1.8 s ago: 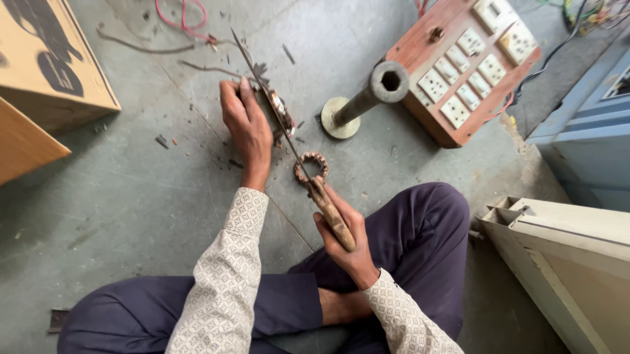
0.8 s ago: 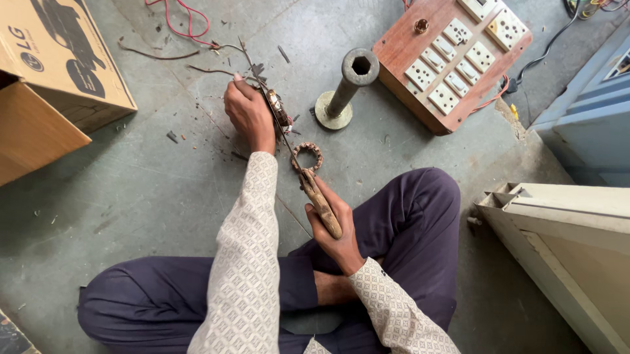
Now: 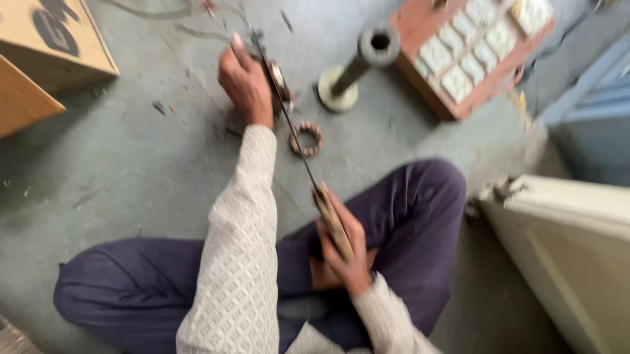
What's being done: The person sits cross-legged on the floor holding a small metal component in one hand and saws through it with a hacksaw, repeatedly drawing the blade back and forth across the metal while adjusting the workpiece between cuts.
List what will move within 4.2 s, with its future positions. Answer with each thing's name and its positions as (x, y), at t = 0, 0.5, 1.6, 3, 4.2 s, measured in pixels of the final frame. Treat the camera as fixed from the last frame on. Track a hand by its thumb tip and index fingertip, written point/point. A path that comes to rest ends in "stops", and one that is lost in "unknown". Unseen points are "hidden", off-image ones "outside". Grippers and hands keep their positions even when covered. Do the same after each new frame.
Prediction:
hand saw with wooden handle: (305, 163) (304, 168) (270, 162) (277, 121) (282, 138)
metal motor stator with copper windings: (273, 87) (271, 83) (265, 76) (242, 47) (250, 61)
left hand: (232, 30)/(244, 51) (234, 32)/(244, 53) (224, 20)/(225, 40) outside/(205, 16) (205, 2)/(217, 38)
right hand: (313, 220)/(319, 182) (314, 222)/(317, 182) (281, 213)/(292, 181) (289, 189)/(298, 156) (292, 196)/(297, 163)

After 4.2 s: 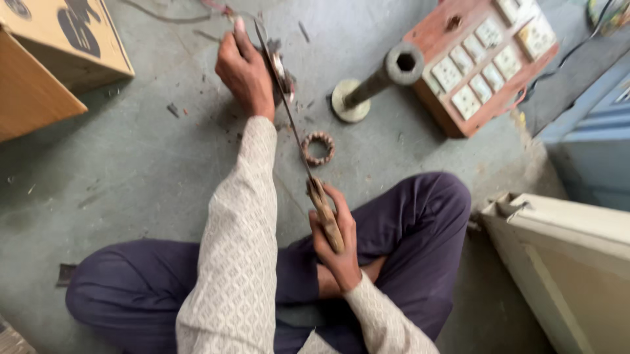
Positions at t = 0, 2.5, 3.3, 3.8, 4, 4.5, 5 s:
hand saw with wooden handle: (301, 152) (326, 135) (296, 148) (300, 144) (301, 143) (292, 125) (294, 134)
metal motor stator with copper windings: (274, 77) (273, 72) (247, 75) (259, 67) (263, 69) (270, 71) (271, 70)
left hand: (238, 21)/(244, 53) (227, 26)/(224, 43) (205, 58)/(217, 62) (224, 46)/(237, 45) (226, 40)/(239, 49) (226, 14)/(241, 36) (233, 17)/(242, 43)
right hand: (309, 208)/(315, 176) (328, 191)/(333, 177) (321, 206)/(325, 181) (324, 206)/(329, 178) (322, 207)/(328, 181) (304, 178)/(312, 154) (307, 187)/(310, 166)

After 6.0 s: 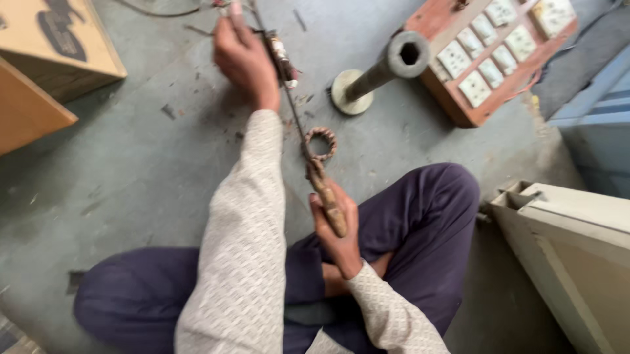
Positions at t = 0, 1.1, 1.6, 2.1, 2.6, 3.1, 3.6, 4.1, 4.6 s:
hand saw with wooden handle: (300, 133) (298, 96) (295, 87) (309, 111) (307, 116) (307, 123) (317, 128) (324, 135) (293, 150)
metal motor stator with copper windings: (273, 61) (283, 62) (284, 62) (289, 56) (290, 62) (278, 57) (277, 60) (273, 77) (251, 89)
left hand: (233, 5)/(241, 35) outside/(248, 32) (248, 1)/(253, 34) outside/(253, 25) outside/(261, 28) (227, 14)/(253, 21) (300, 90)/(258, 41) (283, 105)/(253, 64) (250, 118)/(228, 76)
right hand: (312, 196)/(315, 177) (309, 165)/(313, 152) (305, 151)/(309, 135) (316, 177)/(322, 160) (311, 172)/(317, 152) (321, 195)/(322, 177) (325, 197)/(328, 182) (344, 200)/(347, 189) (315, 216)/(318, 189)

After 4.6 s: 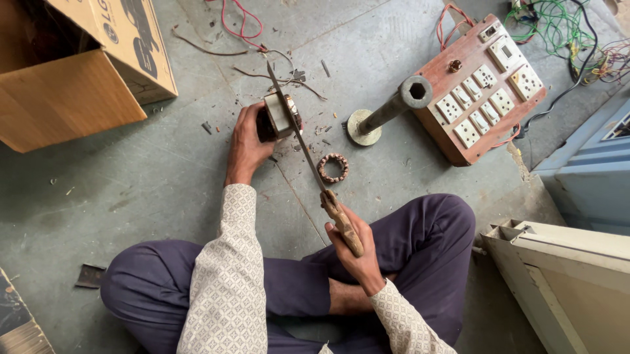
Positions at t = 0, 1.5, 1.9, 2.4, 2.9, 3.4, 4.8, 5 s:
hand saw with wooden handle: (312, 167) (322, 178) (305, 150) (301, 138) (316, 176) (318, 175) (312, 158) (290, 122)
metal motor stator with copper windings: (281, 115) (278, 100) (281, 109) (278, 104) (284, 104) (282, 100) (275, 102) (271, 109)
left hand: (275, 139)/(264, 102) (270, 99)/(266, 88) (272, 102)/(267, 90) (272, 102)/(267, 89) (272, 95)/(267, 84) (270, 89)/(265, 75) (267, 106)/(262, 100) (264, 101)/(259, 96)
right hand: (327, 227)/(331, 204) (330, 242)/(335, 220) (321, 213)/(328, 190) (314, 204)/(323, 184) (333, 239)/(337, 218) (333, 234)/(339, 215) (318, 210)/(318, 175) (318, 184)/(327, 156)

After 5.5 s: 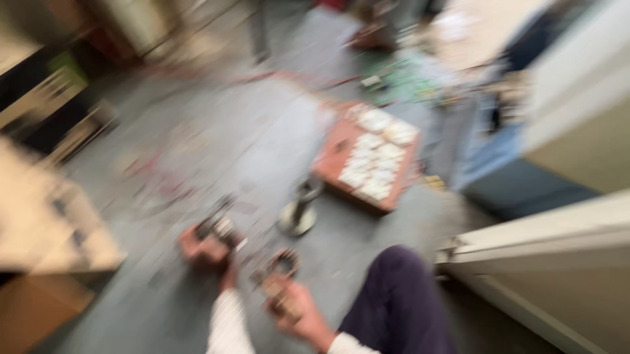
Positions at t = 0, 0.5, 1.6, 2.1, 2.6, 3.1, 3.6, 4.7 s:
hand saw with wooden handle: (256, 265) (247, 258) (254, 263) (259, 272) (264, 278) (277, 296) (277, 295) (267, 312)
left hand: (211, 244)/(205, 235) (214, 237)/(206, 228) (217, 239)/(209, 230) (217, 238)/(209, 228) (217, 239)/(209, 228) (213, 236)/(207, 226) (213, 235)/(208, 226) (214, 232)/(208, 219)
right hand: (264, 306)/(263, 281) (276, 304)/(275, 285) (281, 304)/(282, 285) (288, 317)/(287, 294) (290, 330)/(285, 307) (305, 344)/(299, 319) (303, 341)/(297, 316) outside/(298, 346)

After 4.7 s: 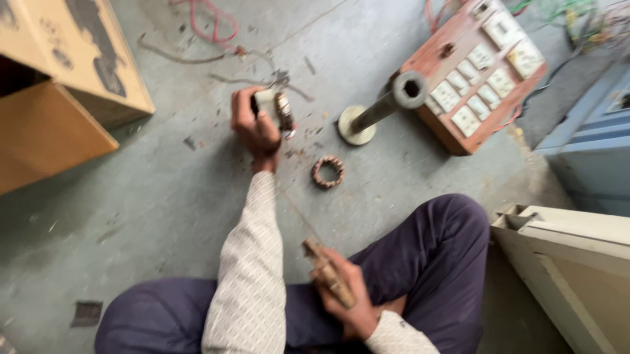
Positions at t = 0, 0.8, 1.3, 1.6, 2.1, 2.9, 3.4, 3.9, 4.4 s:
hand saw with wooden handle: (294, 212) (349, 202) (308, 167) (305, 158) (295, 151) (294, 149) (300, 165) (297, 151) (292, 140)
right hand: (317, 277)/(318, 253) (365, 287)/(376, 255) (320, 222)/(327, 193) (317, 216)/(324, 190) (307, 211)/(314, 184) (311, 205)/(318, 185) (311, 216)/(318, 195) (312, 209)/(317, 189) (310, 204)/(314, 187)

